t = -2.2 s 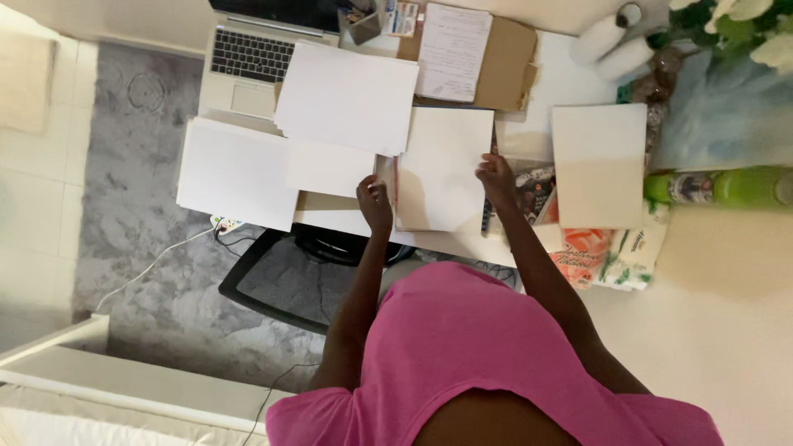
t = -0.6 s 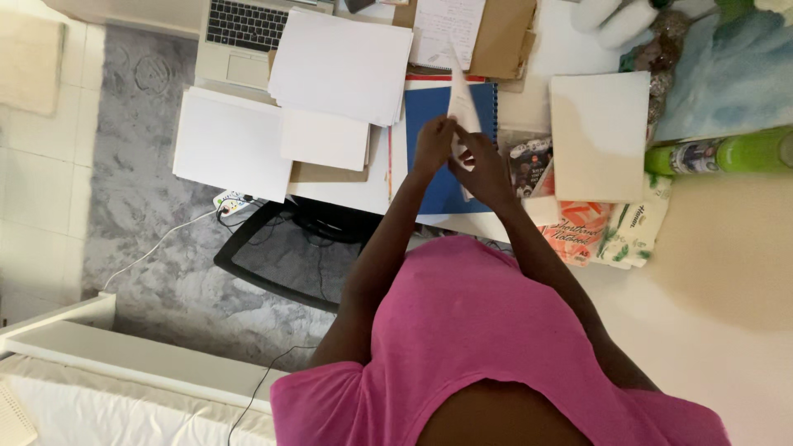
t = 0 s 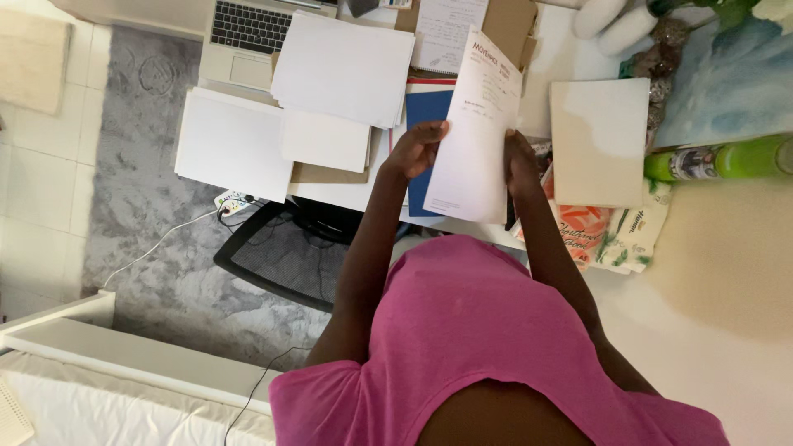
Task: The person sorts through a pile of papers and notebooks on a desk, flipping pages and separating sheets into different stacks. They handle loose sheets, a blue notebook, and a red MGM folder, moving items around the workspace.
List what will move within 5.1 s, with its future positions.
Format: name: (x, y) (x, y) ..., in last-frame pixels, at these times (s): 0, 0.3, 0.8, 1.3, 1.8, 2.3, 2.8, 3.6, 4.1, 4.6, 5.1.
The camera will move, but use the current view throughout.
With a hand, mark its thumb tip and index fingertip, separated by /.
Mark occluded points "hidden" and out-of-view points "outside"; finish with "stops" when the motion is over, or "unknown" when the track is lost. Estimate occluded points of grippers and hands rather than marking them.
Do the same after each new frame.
cream letterhead sheets: (476, 129) (479, 138) (498, 182) (508, 130) (519, 117) (508, 121) (521, 141) (528, 152) (496, 155) (465, 149) (482, 70)
left hand: (443, 123)/(455, 127) (474, 110)/(479, 111) (498, 146)/(500, 143) (461, 105)/(474, 81) (459, 110)/(466, 104) (432, 129)/(441, 127) (486, 137)/(508, 138) (488, 147)/(457, 107) (422, 139)/(413, 126) (409, 129)/(401, 118) (417, 138)/(408, 109)
right hand: (509, 134)/(499, 130) (470, 149)/(462, 141) (541, 135)/(543, 98) (548, 139)/(555, 124) (574, 128)/(578, 119) (568, 143)/(572, 130) (480, 162)/(473, 151) (492, 148)/(482, 136) (519, 164)/(509, 152) (500, 178)/(499, 169) (510, 149)/(516, 132)

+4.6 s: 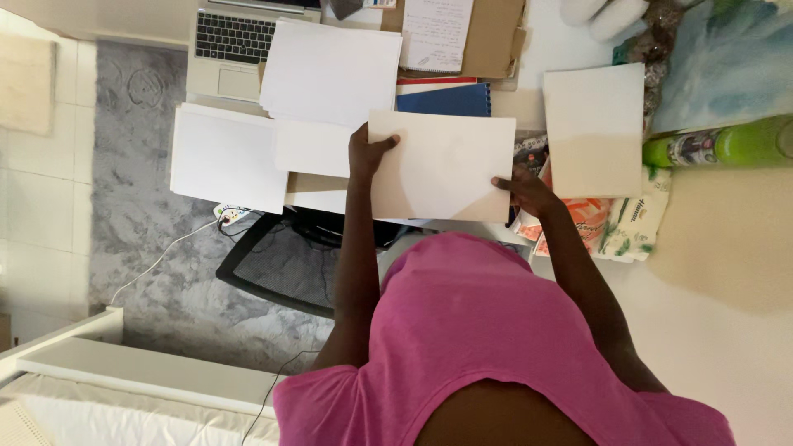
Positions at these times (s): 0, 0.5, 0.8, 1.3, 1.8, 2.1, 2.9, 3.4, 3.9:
cream letterhead sheets: (442, 167) (445, 49) outside outside outside stops
blue spiral-bound notebook: (446, 102) (446, 102) (446, 102) (446, 102) (429, 81) (414, 62) (464, 113) (471, 115) (464, 113)
left hand: (397, 137)/(390, 126) (407, 145)/(396, 116) (415, 102)/(401, 73) (447, 79)/(422, 45) (403, 115)/(393, 104) (397, 108)/(391, 97) (453, 97)/(462, 99) (427, 95)/(439, 96) (410, 88)/(429, 90)
right hand: (492, 180)/(491, 170) (501, 150)/(506, 132) (532, 91)/(542, 63) (520, 34)/(546, 23) (477, 99)/(488, 94) (484, 69)/(490, 63) (478, 101)/(457, 99) (495, 105)/(466, 101) (495, 104)/(461, 100)

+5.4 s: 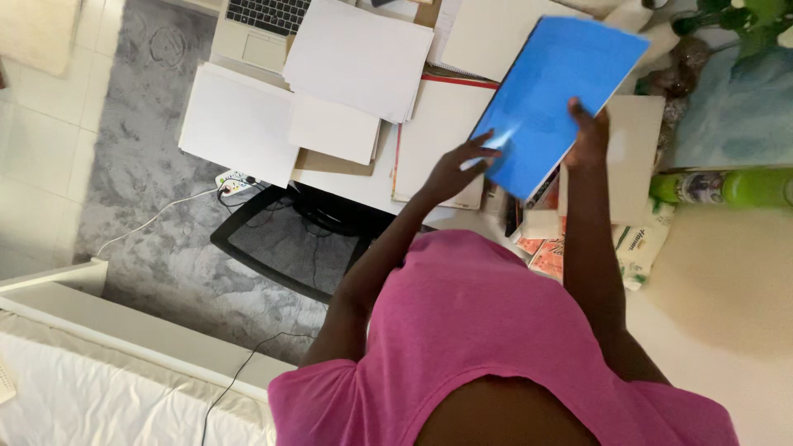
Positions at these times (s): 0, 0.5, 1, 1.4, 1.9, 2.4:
blue spiral-bound notebook: (555, 102) (542, 17) (530, 19) (528, 29) stops
red MGM folder with white back: (442, 136) (442, 136) (442, 136) (442, 136) (422, 122) (314, 171)
left hand: (488, 168)/(497, 156) (429, 159)/(418, 144) (437, 169)/(419, 149) (439, 172)/(419, 151) (443, 185)/(421, 158) (450, 135)/(449, 109)
right hand: (572, 107)/(578, 84) (537, 36)/(513, 7) (512, 57)/(512, 50) (526, 79)/(526, 74) (481, 168)/(491, 160) (441, 183)/(446, 153)

